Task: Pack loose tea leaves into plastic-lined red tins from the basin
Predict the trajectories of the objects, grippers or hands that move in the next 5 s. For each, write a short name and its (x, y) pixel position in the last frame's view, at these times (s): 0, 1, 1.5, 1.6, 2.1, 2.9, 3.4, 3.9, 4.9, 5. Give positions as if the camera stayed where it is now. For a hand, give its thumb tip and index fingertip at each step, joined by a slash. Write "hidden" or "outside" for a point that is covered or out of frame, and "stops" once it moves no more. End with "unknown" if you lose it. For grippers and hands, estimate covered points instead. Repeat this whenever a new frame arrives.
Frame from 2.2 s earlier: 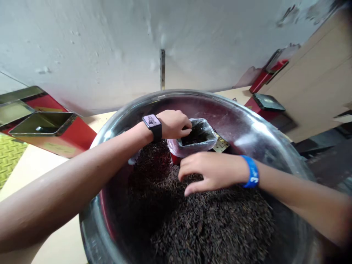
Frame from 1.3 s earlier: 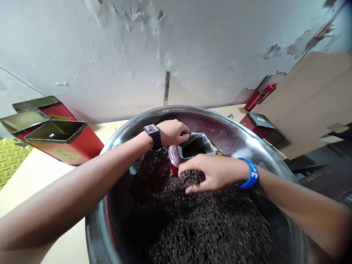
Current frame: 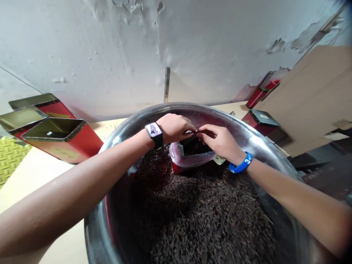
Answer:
left hand: (194, 134)/(195, 134) (188, 134)/(189, 135) (196, 139)/(195, 141) (197, 140)/(197, 142) (196, 142)/(198, 143) (195, 144)/(197, 145) (194, 140)/(196, 142) (193, 137)/(194, 140) (197, 137)/(197, 137) (197, 135)/(197, 137)
right hand: (199, 135)/(196, 134) (199, 242)/(176, 208) (202, 256)/(184, 216) (201, 255)/(186, 219) (201, 246)/(196, 223) (203, 139)/(202, 132) (203, 140)/(198, 137) stops

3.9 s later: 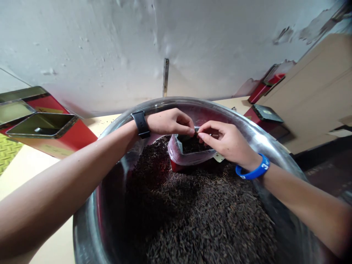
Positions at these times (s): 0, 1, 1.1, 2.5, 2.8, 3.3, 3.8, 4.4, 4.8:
left hand: (193, 134)/(193, 137) (196, 133)/(197, 134) (197, 132)/(197, 134) (186, 126)/(186, 129) (186, 122)/(188, 119) (183, 137)/(184, 136) stops
right hand: (201, 135)/(198, 136) (205, 135)/(201, 135) (204, 135)/(201, 136) outside/(159, 228) outside/(179, 247) (187, 167)/(184, 155) (185, 165)/(180, 161) (200, 254)/(179, 212) (191, 212)/(176, 193)

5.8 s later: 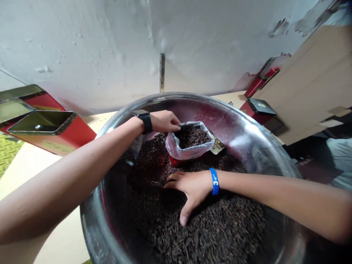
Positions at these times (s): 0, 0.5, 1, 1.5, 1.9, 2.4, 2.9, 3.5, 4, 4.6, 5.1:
left hand: (179, 130)/(182, 130) (180, 130)/(181, 130) (182, 123)/(173, 130) (183, 126)/(178, 130) (183, 127)/(179, 130) (183, 127)/(177, 131) (183, 127)/(178, 130) (184, 127)/(179, 130) (185, 126)/(178, 130) (177, 122)/(173, 130) (178, 124)/(172, 132)
right hand: (185, 226)/(164, 189) (190, 235)/(184, 214) (190, 133)/(182, 126) (199, 138)/(182, 140) (199, 132)/(185, 132) (205, 141)/(190, 146) (202, 138)/(184, 140) (183, 183)/(166, 184) outside/(179, 218) (177, 139)/(178, 132) (173, 246)/(148, 200)

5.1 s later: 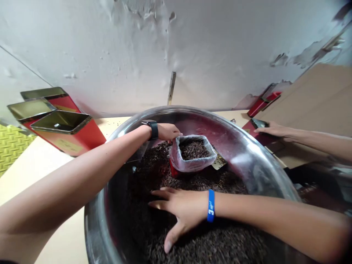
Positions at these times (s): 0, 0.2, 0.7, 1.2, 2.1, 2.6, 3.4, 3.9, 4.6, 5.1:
clear plastic liner bag: (193, 154) (194, 154) (193, 153) (192, 154) (188, 154) (193, 153) (189, 155) (190, 154) (195, 146) (193, 138)
left hand: (184, 137)/(177, 143) (183, 136)/(176, 142) (183, 135)/(176, 142) (181, 135)/(180, 139) (179, 139)/(178, 143) (183, 136)/(179, 142) (181, 135)/(177, 141) (183, 135)/(180, 140) (189, 129)/(180, 135) (188, 116)/(183, 124)
right hand: (170, 263)/(148, 209) outside/(152, 222) (171, 223)/(164, 207) (205, 141)/(190, 142) (207, 152)/(197, 157) outside/(153, 217) (190, 154)/(182, 140) (207, 148)/(194, 153) (202, 138)/(208, 142) (207, 129)/(211, 135)

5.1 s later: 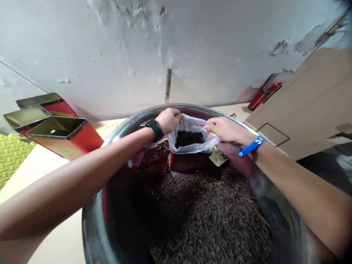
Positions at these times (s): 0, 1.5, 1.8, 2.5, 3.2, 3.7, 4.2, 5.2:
red tea tin: (190, 160) (190, 160) (186, 154) (188, 158) (188, 158) (186, 158) (186, 159) (191, 157)
clear plastic liner bag: (191, 137) (193, 135) (197, 128) (197, 139) (194, 138) (197, 133) (194, 141) (195, 141)
left hand: (184, 115)/(180, 123) (193, 127)/(195, 122) (193, 133)/(201, 124) (204, 123)/(206, 121) (188, 132)/(190, 138) (196, 141)/(194, 138) (190, 136)/(189, 136) (189, 131)/(192, 129)
right hand: (205, 127)/(209, 133) (188, 138)/(189, 138) (204, 127)/(198, 127) (195, 132)/(199, 134) (200, 131)/(192, 129) (199, 128)/(197, 126) (196, 131)/(191, 126) (201, 148)/(202, 147)

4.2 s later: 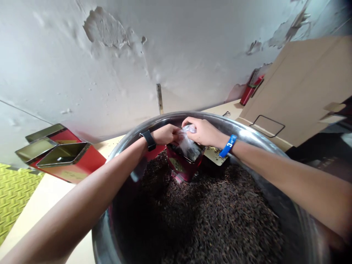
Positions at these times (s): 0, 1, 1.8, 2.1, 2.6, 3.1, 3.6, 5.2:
red tea tin: (184, 163) (189, 160) (187, 161) (187, 160) (188, 159) (186, 159) (186, 158) (292, 107)
black and gold tin lid: (215, 155) (219, 159) (198, 138) (189, 129) (187, 133) (184, 143) (184, 143) (299, 84)
left hand: (184, 140)/(183, 140) (182, 136)/(185, 133) (181, 141)/(183, 140) (177, 139)/(178, 137) (177, 140)/(178, 126) (178, 129)/(176, 138) (177, 132)/(177, 138) (111, 157)/(117, 148)
right hand: (188, 135)/(183, 131) (199, 150)/(200, 148) unknown

